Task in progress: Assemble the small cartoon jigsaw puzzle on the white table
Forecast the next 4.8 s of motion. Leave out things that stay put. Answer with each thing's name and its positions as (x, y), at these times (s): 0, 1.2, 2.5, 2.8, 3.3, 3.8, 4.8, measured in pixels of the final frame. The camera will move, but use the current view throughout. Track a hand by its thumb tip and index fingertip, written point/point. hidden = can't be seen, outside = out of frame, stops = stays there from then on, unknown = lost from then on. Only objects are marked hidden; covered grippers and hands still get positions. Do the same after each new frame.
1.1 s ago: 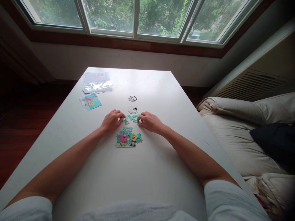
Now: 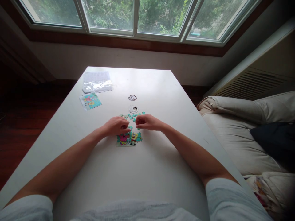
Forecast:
left hand: (130, 130)/(123, 129) (130, 134)/(122, 132) (130, 133)/(120, 132) (129, 132)/(120, 132) (129, 132)/(120, 131) (128, 129)/(119, 130) (127, 120)/(120, 124)
right hand: (138, 128)/(138, 126) (139, 130)/(139, 131) (152, 116)/(152, 117) (149, 115)/(149, 116) (147, 119)/(145, 119) (144, 123)/(142, 121) (139, 121)/(136, 120)

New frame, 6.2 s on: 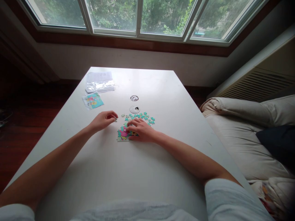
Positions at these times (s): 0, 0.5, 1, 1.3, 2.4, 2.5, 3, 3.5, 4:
partly assembled cartoon puzzle: (127, 133) (129, 128) (130, 127) (131, 127) (132, 127) stops
small jigsaw piece: (116, 120) (118, 129) (120, 130) (121, 131) hidden hidden hidden hidden hidden
left hand: (115, 119)/(118, 118) (117, 131)/(118, 128) (119, 130)/(120, 130) (119, 130)/(120, 131) (124, 136)/(129, 133) (125, 140)/(131, 134) (127, 146)/(134, 135) (127, 144)/(134, 133) (127, 145)/(135, 133)
right hand: (129, 138)/(126, 131) (132, 129)/(130, 126) (133, 127)/(131, 125) (134, 127)/(131, 125) (136, 118)/(133, 118) (134, 117)/(132, 118) (120, 116)/(122, 114) (121, 114)/(120, 113) (122, 113)/(120, 113)

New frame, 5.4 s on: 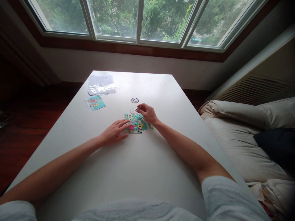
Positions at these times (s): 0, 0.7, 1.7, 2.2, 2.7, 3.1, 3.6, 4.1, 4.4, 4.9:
small jigsaw piece: (137, 110) (146, 114) (144, 115) (139, 118) (138, 125) (138, 126) (138, 126) hidden hidden hidden
left hand: (128, 135)/(133, 125) (128, 121)/(131, 116) (128, 123)/(129, 119) (130, 129)/(135, 124) (129, 128)/(135, 123) (129, 128)/(134, 123) (129, 128)/(134, 123) (123, 119)/(126, 115) (119, 115)/(120, 112) (121, 117)/(122, 114)
right hand: (138, 110)/(137, 108) (148, 116)/(147, 116) (145, 116)/(142, 116) (140, 120)/(139, 118) (141, 126)/(139, 126) (140, 127)/(138, 127) (140, 127)/(138, 127) (152, 113)/(151, 114) (150, 115)/(148, 111) (147, 117)/(144, 112)

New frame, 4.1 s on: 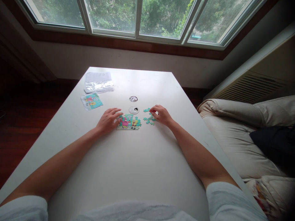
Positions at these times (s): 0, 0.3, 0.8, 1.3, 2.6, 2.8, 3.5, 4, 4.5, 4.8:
small jigsaw piece: hidden hidden hidden hidden hidden hidden (119, 116) (123, 109) stops
left hand: (121, 119)/(124, 115) (116, 115)/(117, 111) (118, 116)/(119, 113) (118, 116)/(120, 114) (118, 116)/(120, 115) (118, 116)/(119, 115) (118, 117)/(119, 117) (119, 113)/(121, 110) (123, 109)/(124, 108) (123, 110)/(124, 109)
right hand: (151, 113)/(150, 113) (149, 115)/(147, 110) (145, 117)/(143, 112) (145, 117)/(143, 112) unknown

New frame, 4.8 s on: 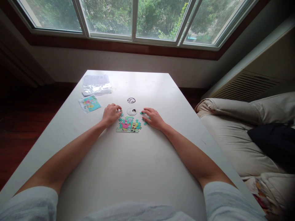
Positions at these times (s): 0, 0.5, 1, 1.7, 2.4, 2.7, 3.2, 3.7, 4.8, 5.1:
small jigsaw piece: (121, 110) (125, 112) (134, 119) (137, 126) (137, 126) (137, 127) hidden hidden hidden hidden
left hand: (121, 112)/(122, 111) (124, 112)/(126, 110) (134, 119)/(133, 118) (134, 127)/(133, 125) (133, 125)/(131, 124) (133, 125)/(131, 124) (133, 125)/(131, 124) (134, 127)/(134, 126) (114, 111)/(118, 112) (116, 112)/(119, 114)
right hand: (144, 118)/(141, 113) (143, 116)/(141, 112) (135, 120)/(137, 117) (139, 126)/(138, 126) (140, 126)/(139, 127) (140, 127)/(139, 128) (140, 122)/(140, 123) (155, 112)/(153, 111) (154, 116)/(153, 116) (150, 114)/(148, 113)

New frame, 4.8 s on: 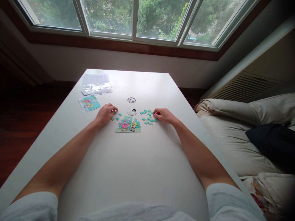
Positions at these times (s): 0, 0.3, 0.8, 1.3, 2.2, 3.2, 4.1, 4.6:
small turquoise jigsaw piece: hidden hidden hidden hidden (144, 116) (144, 118) (139, 126) (140, 123)
left hand: (115, 111)/(118, 112) (116, 112)/(119, 113) (120, 114)/(121, 114) (120, 114)/(122, 114) (120, 113)/(121, 114) (133, 131)/(137, 127) (131, 129)/(134, 126) (131, 129)/(134, 126)
right hand: (155, 116)/(154, 116) (151, 114)/(149, 113) (146, 118)/(142, 118) (148, 116)/(144, 116) (146, 118)/(143, 116) (145, 118)/(145, 117) (142, 127)/(139, 127) (142, 123)/(140, 123)

